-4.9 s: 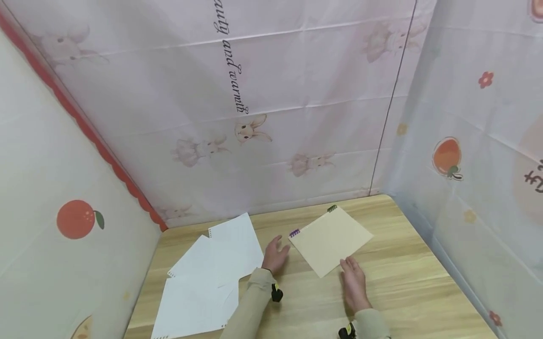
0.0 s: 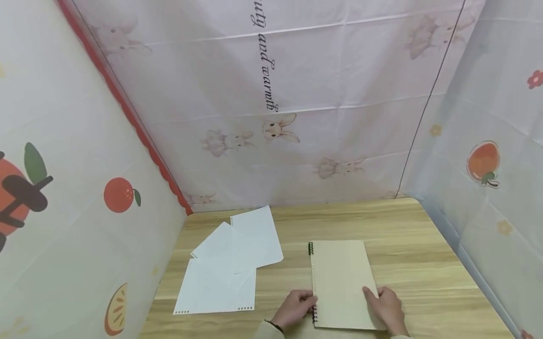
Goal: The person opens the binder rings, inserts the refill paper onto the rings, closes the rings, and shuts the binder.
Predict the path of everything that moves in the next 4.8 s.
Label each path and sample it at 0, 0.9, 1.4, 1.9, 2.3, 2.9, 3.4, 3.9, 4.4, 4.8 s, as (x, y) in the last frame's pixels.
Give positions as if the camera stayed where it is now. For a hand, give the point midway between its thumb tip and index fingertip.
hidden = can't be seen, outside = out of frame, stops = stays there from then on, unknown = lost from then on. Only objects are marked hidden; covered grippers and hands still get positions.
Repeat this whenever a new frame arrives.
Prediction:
tan ring binder notebook: (343, 283) (352, 286) (346, 290) (329, 287) (322, 289) (321, 291) (323, 291) (322, 301) (330, 313) (330, 313)
left hand: (313, 296) (311, 287) (305, 268) (290, 274) (270, 282) (270, 286) (313, 306) (311, 319) (316, 321) (307, 274)
right hand: (365, 293) (367, 277) (318, 277) (319, 288) (350, 292) (350, 296) (338, 298) (337, 309) (347, 315) (340, 273)

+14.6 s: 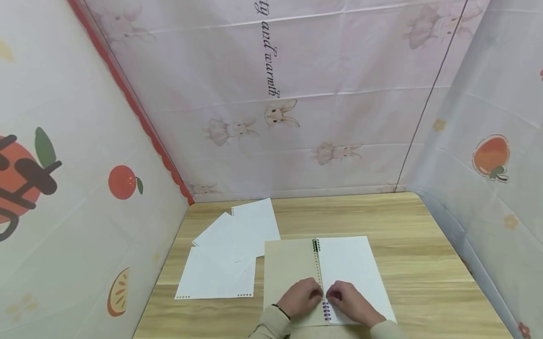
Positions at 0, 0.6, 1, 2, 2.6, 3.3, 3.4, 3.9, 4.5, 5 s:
left hand: (318, 296) (319, 303) (319, 302) (319, 303) (319, 304) (315, 313) (316, 316) (321, 319) stops
right hand: (323, 298) (324, 303) (325, 303) (326, 303) (326, 303) (329, 314) (328, 317) stops

